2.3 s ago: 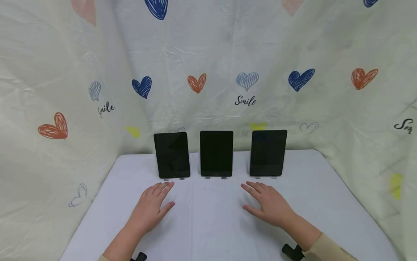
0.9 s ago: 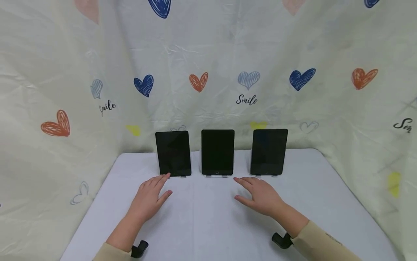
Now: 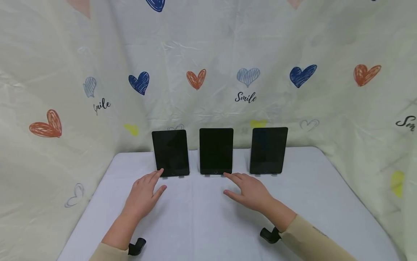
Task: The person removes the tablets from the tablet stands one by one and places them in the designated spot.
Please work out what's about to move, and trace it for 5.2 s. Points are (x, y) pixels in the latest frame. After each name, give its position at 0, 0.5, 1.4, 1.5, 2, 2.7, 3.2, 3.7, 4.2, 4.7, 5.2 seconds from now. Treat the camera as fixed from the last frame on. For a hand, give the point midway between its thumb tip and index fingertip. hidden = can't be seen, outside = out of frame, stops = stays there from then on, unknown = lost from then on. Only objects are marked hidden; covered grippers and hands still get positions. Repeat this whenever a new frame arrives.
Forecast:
right hand: (230, 184) (224, 182) (211, 177) (210, 177) (205, 174) (201, 168) (199, 162) (197, 158) (193, 154) stops

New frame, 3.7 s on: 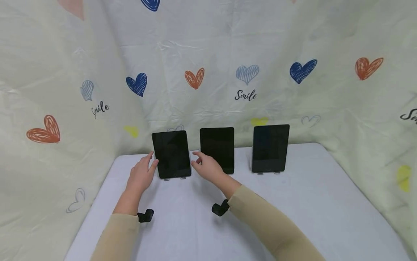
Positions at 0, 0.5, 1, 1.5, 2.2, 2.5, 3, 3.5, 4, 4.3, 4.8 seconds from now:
black tablet: (171, 154) (171, 154) (172, 154) (172, 155) (171, 158) (171, 158) (171, 157) (173, 157) (175, 161) (176, 165) (178, 172)
left hand: (159, 156) (161, 153) (161, 153) (163, 156) (158, 158) (158, 158) (158, 158) (159, 158) (162, 161) (163, 164) (164, 169)

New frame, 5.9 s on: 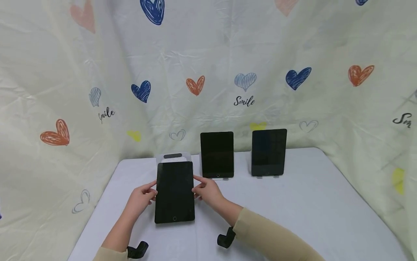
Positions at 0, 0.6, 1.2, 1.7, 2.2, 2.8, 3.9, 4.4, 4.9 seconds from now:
black tablet: (175, 191) (172, 204) (170, 212) stops
left hand: (161, 187) (158, 200) (158, 208) (159, 209) (159, 209) (158, 209) (157, 203) (168, 195) (180, 188)
right hand: (198, 183) (195, 194) (194, 202) (194, 203) (193, 204) (194, 204) (200, 203) (210, 197) (223, 193)

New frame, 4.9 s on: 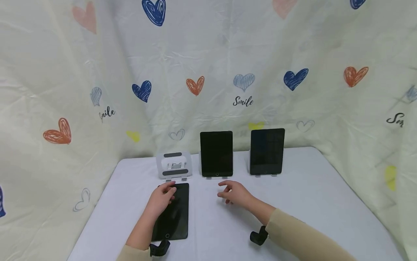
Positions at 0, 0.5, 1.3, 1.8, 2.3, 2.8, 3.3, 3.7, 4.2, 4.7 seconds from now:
left hand: (180, 186) (186, 183) (195, 172) (200, 164) (202, 157) (206, 151) stops
right hand: (223, 191) (235, 184) (240, 171) (239, 160) (239, 153) (236, 150) (236, 150) (236, 151) stops

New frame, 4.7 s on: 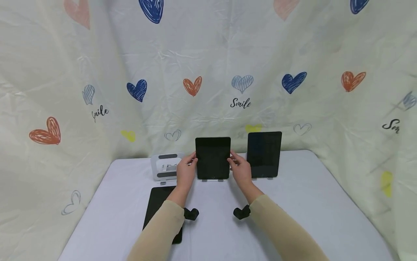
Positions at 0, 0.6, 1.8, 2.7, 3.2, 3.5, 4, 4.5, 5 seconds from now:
black tablet: (213, 158) (212, 159) (213, 167) (215, 183) (219, 194) (219, 200) (220, 208) stops
left hand: (202, 155) (201, 155) (202, 163) (203, 177) (206, 188) (206, 195) (206, 204) (207, 209) (207, 208)
right hand: (235, 155) (234, 154) (235, 161) (237, 175) (240, 185) (240, 191) (240, 201) stops

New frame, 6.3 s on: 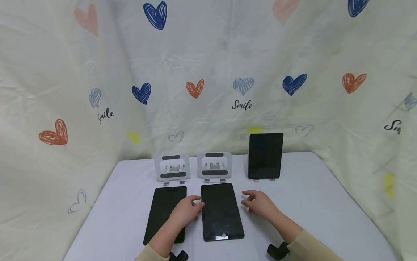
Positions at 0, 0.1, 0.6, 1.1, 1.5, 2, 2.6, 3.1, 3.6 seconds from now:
left hand: (208, 202) (209, 201) (217, 197) (224, 190) (229, 180) (235, 175) (247, 166) (252, 157) (254, 153)
right hand: (248, 200) (249, 199) (254, 195) (265, 185) (275, 178) (282, 165) (284, 159) (288, 155) (286, 151)

